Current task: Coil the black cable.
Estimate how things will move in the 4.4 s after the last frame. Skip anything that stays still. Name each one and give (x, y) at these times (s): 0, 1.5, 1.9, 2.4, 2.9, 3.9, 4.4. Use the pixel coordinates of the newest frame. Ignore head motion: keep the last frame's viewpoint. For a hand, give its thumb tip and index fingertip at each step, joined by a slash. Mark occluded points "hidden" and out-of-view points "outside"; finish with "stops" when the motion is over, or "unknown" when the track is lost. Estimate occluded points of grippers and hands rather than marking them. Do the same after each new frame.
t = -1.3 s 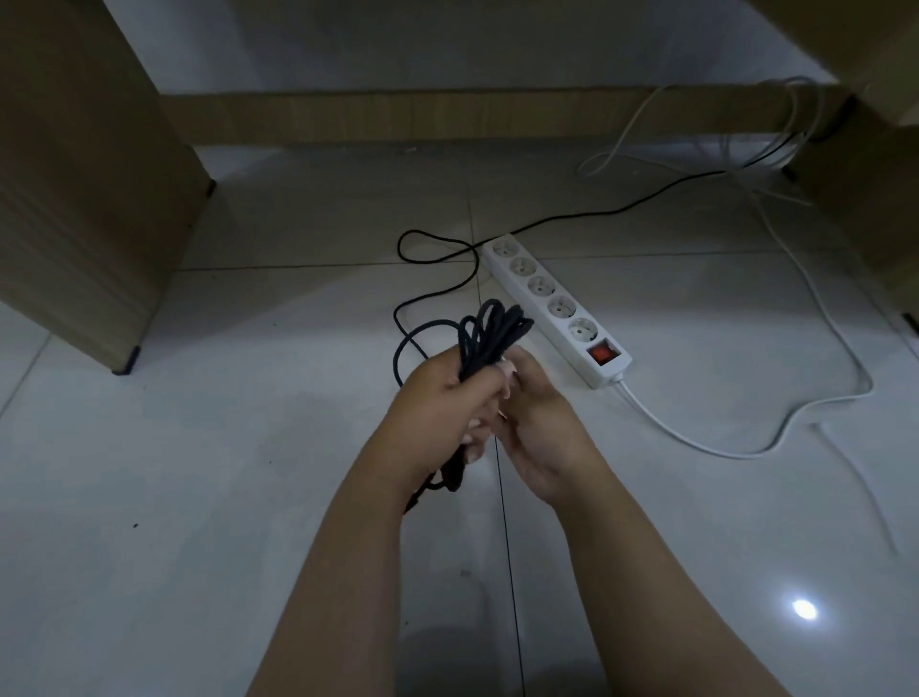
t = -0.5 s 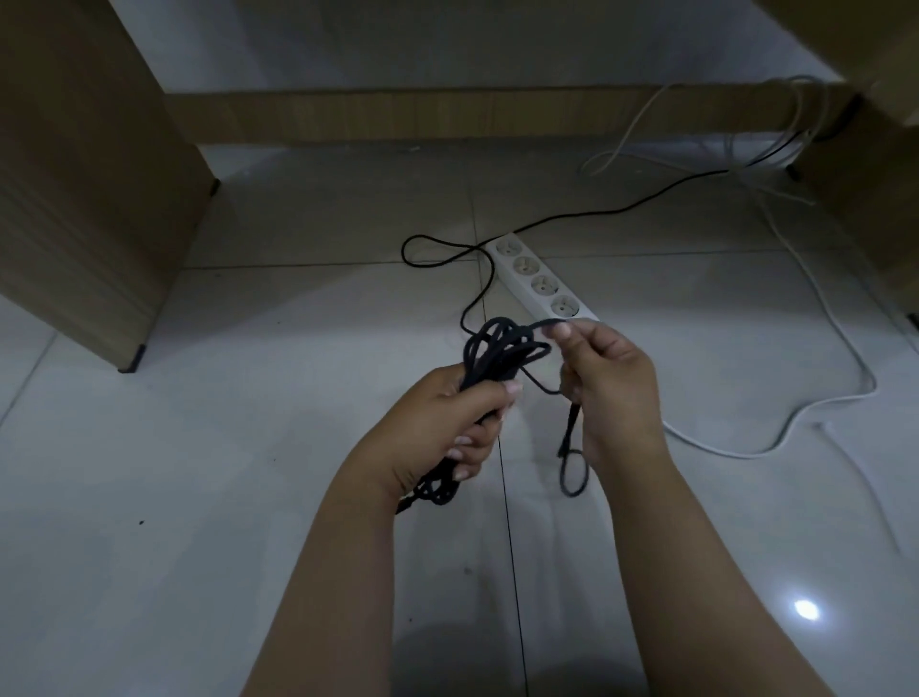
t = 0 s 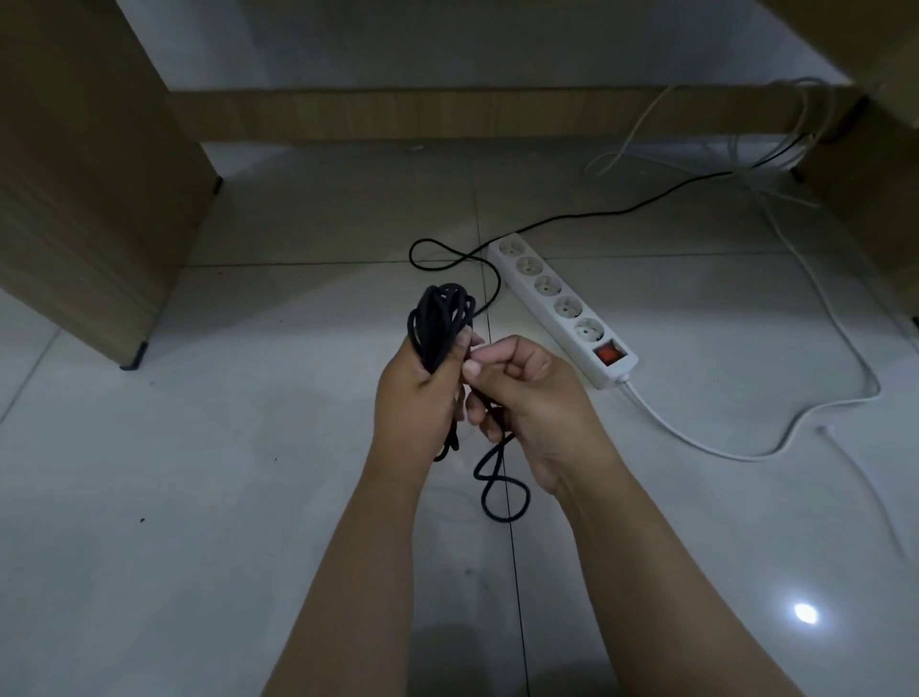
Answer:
black cable: (445, 359) (448, 377) (439, 375) (427, 374) (419, 368) (416, 370) (435, 371)
left hand: (462, 331)/(474, 346) (476, 378)/(480, 392) (466, 365)/(487, 374) (458, 359)/(472, 352) (445, 340)/(465, 344) (441, 338)/(460, 338) (470, 355)/(463, 363)
right hand: (464, 369)/(473, 364) (519, 370)/(509, 341) (550, 352)/(550, 351) (541, 314)/(489, 324) (523, 370)/(501, 348) (490, 381)/(482, 342) (479, 362)/(479, 364)

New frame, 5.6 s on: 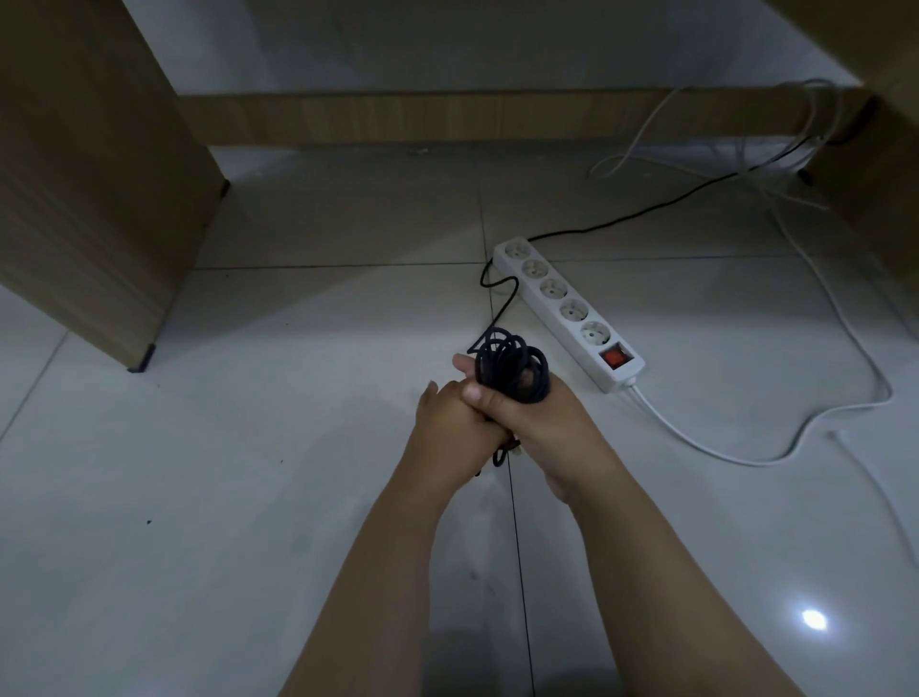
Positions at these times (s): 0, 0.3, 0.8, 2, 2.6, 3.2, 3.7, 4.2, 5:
black cable: (505, 385) (527, 378) (572, 370) (516, 391) (534, 384) (525, 383) (515, 383) (546, 383) (522, 381)
left hand: (512, 411)/(523, 412) (519, 413)/(513, 423) (506, 457)/(496, 431) (470, 373)/(456, 350) (464, 352)/(458, 338) (460, 334)/(464, 345) (456, 363)/(483, 402) (483, 375)/(481, 371) (508, 366)/(456, 354)
right hand: (465, 392)/(463, 362) (493, 358)/(482, 360) (555, 331)/(532, 353) (477, 394)/(501, 379) (505, 384)/(492, 387) (478, 371)/(477, 370) (471, 357)/(472, 386) (517, 361)/(509, 381) (484, 359)/(484, 375)

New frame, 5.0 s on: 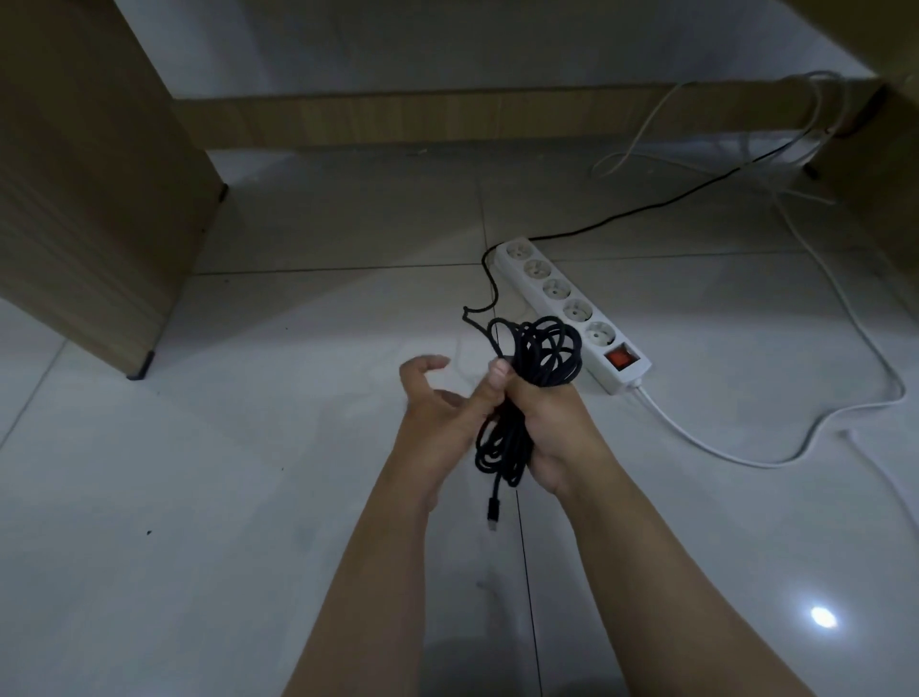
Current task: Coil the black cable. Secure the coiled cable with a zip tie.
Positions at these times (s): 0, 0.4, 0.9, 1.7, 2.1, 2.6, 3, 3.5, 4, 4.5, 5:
black cable: (526, 385) (503, 402) (486, 376) (467, 372) (497, 332) (521, 323) (584, 344) (628, 345) (643, 357) (703, 397) (841, 449)
white zip tie: (890, 487) (890, 487) (890, 487) (890, 487) (890, 487) (890, 487) (890, 487) (890, 487) (890, 487) (890, 487) (856, 451)
left hand: (511, 371)/(458, 358) (522, 451)/(496, 358) (497, 382)/(492, 370) (492, 361)/(492, 376) (524, 308)/(535, 313) (557, 291)/(558, 307) (618, 325)/(615, 342) (668, 314)/(657, 340) (678, 362)/(678, 369) (710, 427)/(727, 430) (879, 468)/(875, 485)
right hand: (487, 363)/(487, 379) (470, 382)/(477, 410) (462, 347)/(447, 367) (521, 334)/(501, 334) (552, 358)/(545, 336) (619, 355)/(613, 353) (626, 350)/(625, 315) (667, 348)/(644, 329) (681, 352)/(668, 323) (684, 356)/(690, 365) (913, 446)/(873, 468)

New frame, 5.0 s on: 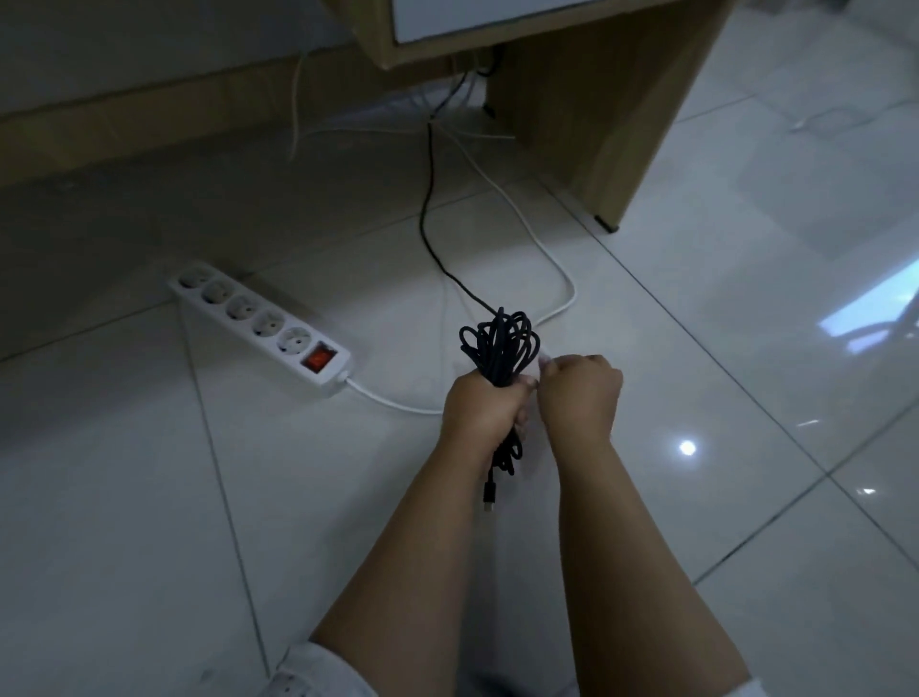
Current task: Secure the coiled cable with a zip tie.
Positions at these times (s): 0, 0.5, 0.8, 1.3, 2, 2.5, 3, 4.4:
black cable: (501, 377) (467, 377) (320, 342) (224, 357) (276, 363) (296, 370) (286, 370) (251, 366)
white zip tie: (547, 361) (531, 373) (398, 362) (311, 371) (344, 366) (360, 381) (342, 372) (267, 349)
left hand: (530, 382)/(530, 397) (498, 378)/(500, 385) (358, 329)/(363, 336) (266, 347)/(265, 347) (314, 377)/(297, 355) (336, 379)/(262, 318) (324, 366)/(328, 366) (291, 375)/(304, 365)
right hand: (557, 349)/(547, 376) (561, 401)/(542, 383) (401, 373)/(399, 363) (335, 365)/(332, 359) (324, 366)/(298, 361) (266, 377)/(264, 379) (268, 349)/(259, 369) (268, 346)/(264, 337)

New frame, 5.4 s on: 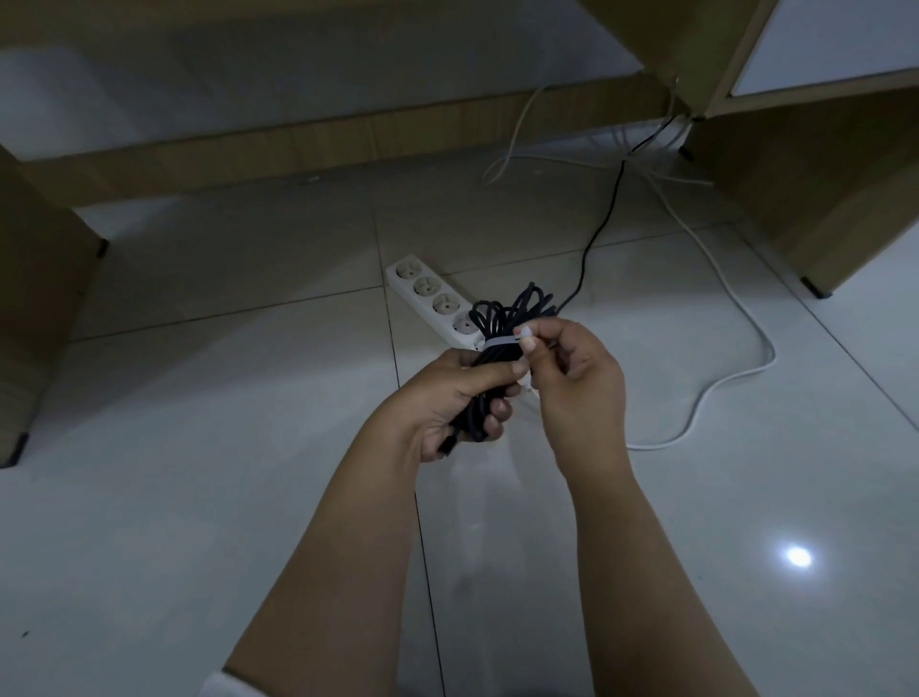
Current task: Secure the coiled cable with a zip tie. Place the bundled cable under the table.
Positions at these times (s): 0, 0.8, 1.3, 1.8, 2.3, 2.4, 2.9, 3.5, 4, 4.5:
black cable: (497, 359) (494, 342) (491, 349) (485, 360) (481, 346) (481, 343) (476, 342) (479, 369) (437, 363) (403, 267)
white zip tie: (503, 341) (506, 321) (504, 328) (502, 346) (481, 340) (487, 341) (484, 352) (482, 375) (450, 358) (413, 251)
left hand: (530, 368)/(522, 373) (489, 305)/(521, 341) (498, 311)/(518, 352) (505, 333)/(508, 366) (497, 343)/(491, 348) (499, 335)/(481, 342) (489, 337)/(468, 341) (485, 362)/(476, 377) (431, 383)/(439, 366) (321, 218)/(366, 251)
right hand: (526, 335)/(523, 329) (522, 339)/(526, 331) (517, 344)/(513, 338) (508, 355)/(516, 350) (503, 352)/(504, 345) (509, 347)/(519, 350) (509, 361)/(498, 387) (498, 376)/(495, 403) (472, 410)/(455, 321) (423, 281)/(423, 264)

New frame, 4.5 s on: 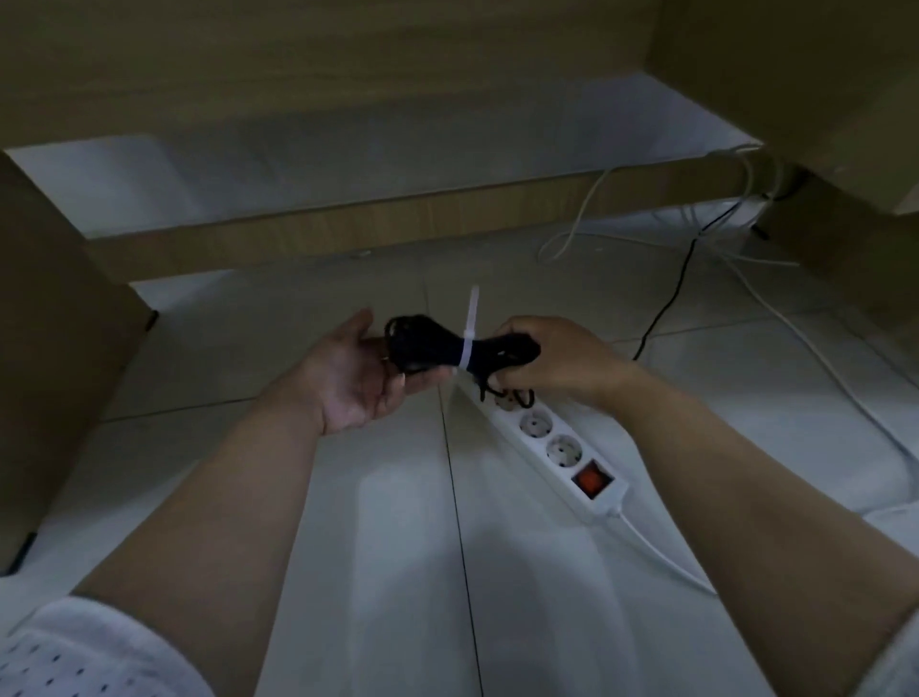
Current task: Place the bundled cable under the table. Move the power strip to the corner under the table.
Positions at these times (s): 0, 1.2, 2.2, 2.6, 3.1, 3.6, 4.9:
black cable: (457, 349) (451, 172) (462, 246) stops
white zip tie: (470, 333) hidden (459, 248) (459, 248) (459, 248) (459, 248) hidden
white power strip: (540, 430) (540, 430) (540, 430) (529, 421) (571, 412) (779, 374) (870, 288)
left hand: (383, 307)/(429, 343) (439, 199)/(437, 181) (463, 272)/(473, 264) (536, 415)/(511, 379) (600, 474)/(559, 404) (797, 450)/(751, 383) (918, 344)/(878, 350)
right hand: (494, 380)/(492, 359) (461, 181)/(476, 149) (504, 275)/(484, 272) (547, 420)/(553, 381) (601, 495)/(626, 456) (796, 451)/(823, 429) outside

